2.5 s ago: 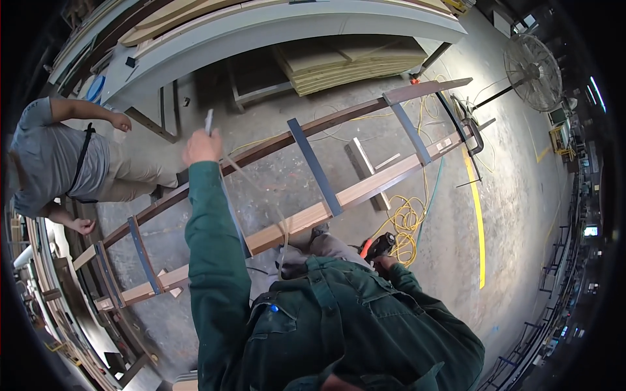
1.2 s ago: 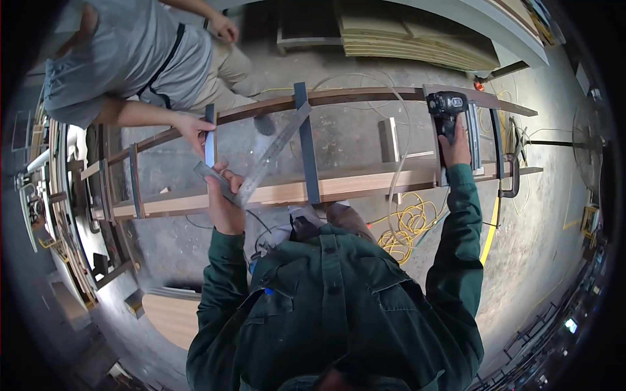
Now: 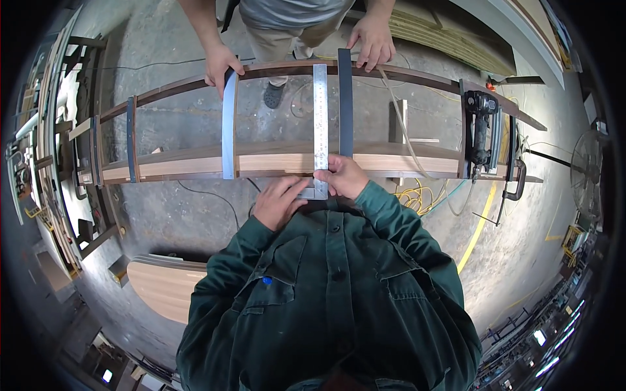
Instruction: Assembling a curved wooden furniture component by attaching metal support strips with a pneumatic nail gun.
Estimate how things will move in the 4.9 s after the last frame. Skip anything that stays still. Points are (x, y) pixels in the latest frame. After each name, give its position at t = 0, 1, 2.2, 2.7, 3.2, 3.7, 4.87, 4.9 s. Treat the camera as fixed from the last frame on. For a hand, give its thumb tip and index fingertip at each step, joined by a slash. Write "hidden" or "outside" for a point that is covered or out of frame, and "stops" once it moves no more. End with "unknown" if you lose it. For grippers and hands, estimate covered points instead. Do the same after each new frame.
steel try square: (320, 142) (332, 137) (332, 136) (334, 135) (329, 134) (326, 132) (332, 131) (332, 131)
left hand: (301, 203)/(302, 178) (312, 189)/(322, 176) (313, 189)/(323, 175) (316, 191)/(326, 172) (311, 192)/(324, 172) stops
right hand: (316, 173)/(315, 170) (359, 137)/(363, 127) (346, 135)/(347, 125) (353, 136)/(355, 129) (330, 186)/(326, 190) stops

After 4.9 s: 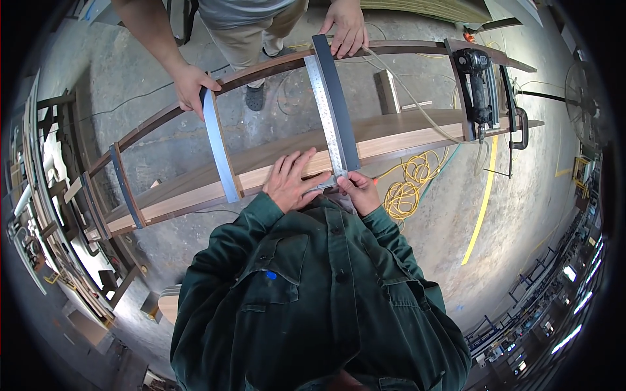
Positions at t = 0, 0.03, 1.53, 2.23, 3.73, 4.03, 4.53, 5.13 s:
right hand: (339, 179)/(337, 182) (339, 178)/(337, 182) (342, 60)/(325, 71) (335, 74)/(331, 78) (331, 81)/(328, 78) (331, 81)/(327, 78) (331, 81)/(327, 80) (417, 68)/(424, 57)

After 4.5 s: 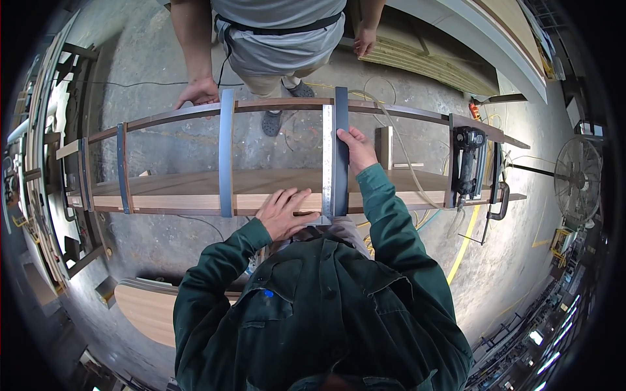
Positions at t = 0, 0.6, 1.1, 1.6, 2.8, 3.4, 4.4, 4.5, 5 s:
black pneumatic nail gun: (469, 158) (469, 158) (477, 148) (456, 140) (389, 119) (386, 119) (378, 114) stops
right hand: (339, 130)/(336, 128) (418, 136)/(427, 126) (465, 163)/(482, 147) (450, 154)/(452, 162) (383, 131)/(388, 139) (380, 131)/(387, 137) (377, 126)/(386, 137) (374, 126)/(383, 136) (375, 128)/(382, 110)

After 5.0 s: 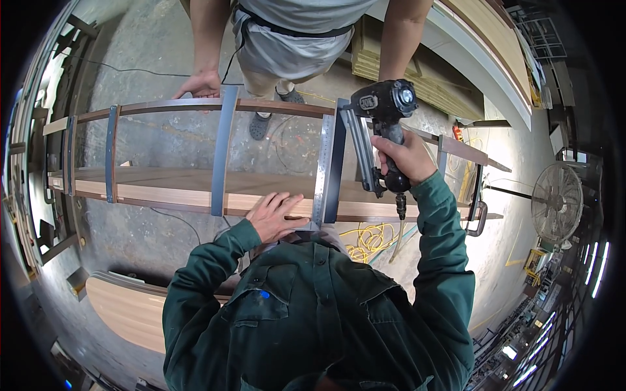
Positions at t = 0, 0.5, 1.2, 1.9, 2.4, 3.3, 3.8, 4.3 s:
black pneumatic nail gun: (381, 127) (379, 130) (412, 199) (406, 203) (415, 221) (417, 217) (395, 196) (366, 199)
steel try square: (323, 176) (323, 176) (320, 179) (313, 189) (374, 204) (314, 216) (169, 189) (131, 163)
left hand: (293, 231)/(308, 220) (292, 231)/(307, 220) (292, 230)/(307, 218) (330, 254)/(315, 233) (362, 248)/(354, 236) (318, 258)/(304, 242) (209, 205)/(195, 197) (169, 197)/(158, 187)
right hand: (374, 141)/(380, 126) (372, 141)/(380, 151) (404, 208)/(403, 213) (421, 214)/(407, 196) (422, 234)/(412, 213) (436, 229)/(430, 210) (419, 206)/(406, 195) (393, 207)/(379, 200)

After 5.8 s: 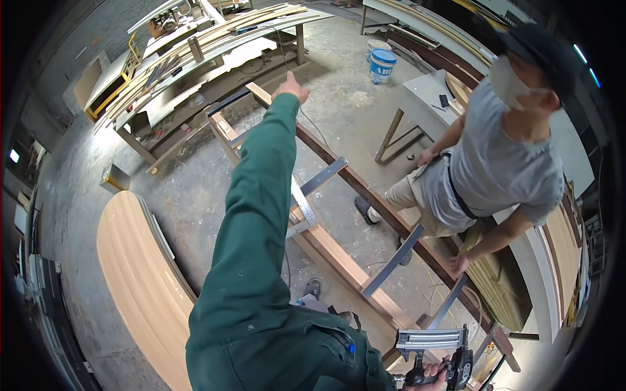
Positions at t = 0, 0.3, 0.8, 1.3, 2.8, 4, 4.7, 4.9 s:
black pneumatic nail gun: (436, 356) (429, 363) (431, 363) (466, 374) (468, 351) (473, 355) stops
left hand: (308, 91)/(287, 72) (318, 83)/(301, 68) (362, 211)/(368, 196) (355, 274)/(360, 256) (363, 246)/(365, 227) (365, 295)/(368, 274) stops
right hand: (444, 369)/(433, 373) (432, 382)/(425, 380) (433, 379)/(440, 361) (454, 374)/(461, 371) (452, 356)/(473, 350) (463, 363)/(470, 360) (453, 363)/(468, 365) (454, 362)/(468, 365)

